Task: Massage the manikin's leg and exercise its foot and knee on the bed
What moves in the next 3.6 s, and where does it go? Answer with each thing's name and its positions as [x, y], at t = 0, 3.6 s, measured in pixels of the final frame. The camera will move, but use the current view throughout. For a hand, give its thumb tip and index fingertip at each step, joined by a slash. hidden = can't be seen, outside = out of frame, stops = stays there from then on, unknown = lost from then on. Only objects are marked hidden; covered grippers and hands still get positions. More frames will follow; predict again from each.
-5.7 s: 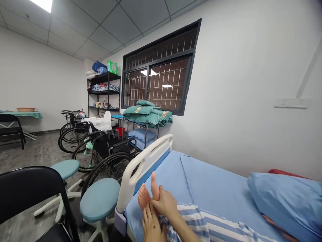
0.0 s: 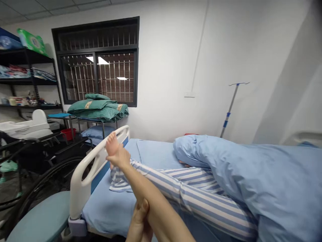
manikin leg in striped pajamas: [186, 197] [170, 207]
left hand: [148, 198]/[151, 193] [108, 194]/[107, 192]
right hand: [106, 159]/[118, 148] [110, 211]/[113, 190]

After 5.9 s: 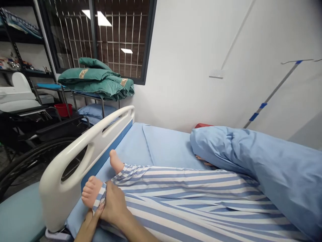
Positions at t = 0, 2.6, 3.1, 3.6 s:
manikin leg in striped pajamas: [181, 182] [185, 177] [190, 173] [195, 168]
manikin leg in striped pajamas: [174, 220] [207, 218] stops
left hand: [101, 203]/[104, 199] [144, 177]/[147, 164] unknown
right hand: [99, 205]/[105, 189] [184, 203]/[184, 204] [184, 208]/[182, 206] [179, 184]/[176, 184]

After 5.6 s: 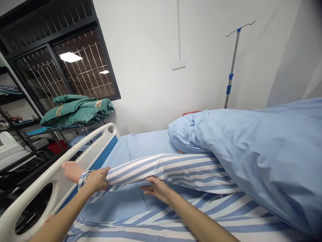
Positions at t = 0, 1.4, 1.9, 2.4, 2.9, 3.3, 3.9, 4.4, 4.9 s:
manikin leg in striped pajamas: [158, 168] [158, 174] [163, 156] [171, 150] [162, 168] [161, 178] [163, 181] [160, 183] [160, 183]
right hand: [147, 179]/[145, 179] [145, 186]/[143, 187] [153, 171]/[151, 170] [158, 167]/[157, 163] [148, 185]/[147, 186] [149, 201]/[152, 205] [154, 209]/[156, 207] [154, 210]/[156, 208] [152, 221]/[147, 213]

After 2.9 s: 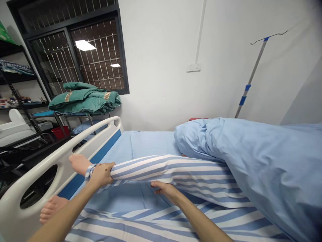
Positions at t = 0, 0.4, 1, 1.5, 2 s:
manikin leg in striped pajamas: [166, 169] [163, 178] [164, 182] [162, 182] [162, 182]
left hand: [111, 178]/[115, 170] [109, 180]/[115, 172] [111, 187]/[117, 177] outside/[115, 212] outside/[104, 222]
right hand: [153, 183]/[151, 183] [151, 198]/[153, 203] [155, 207]/[156, 205] [154, 208]/[157, 206] [154, 219]/[149, 210]

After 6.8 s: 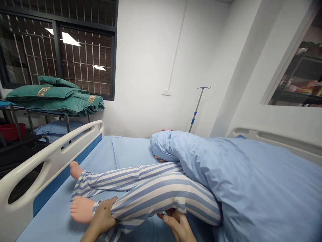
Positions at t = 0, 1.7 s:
manikin leg in striped pajamas: [166, 193] [153, 207]
right hand: [167, 213]/[164, 196] [163, 237]/[155, 217]

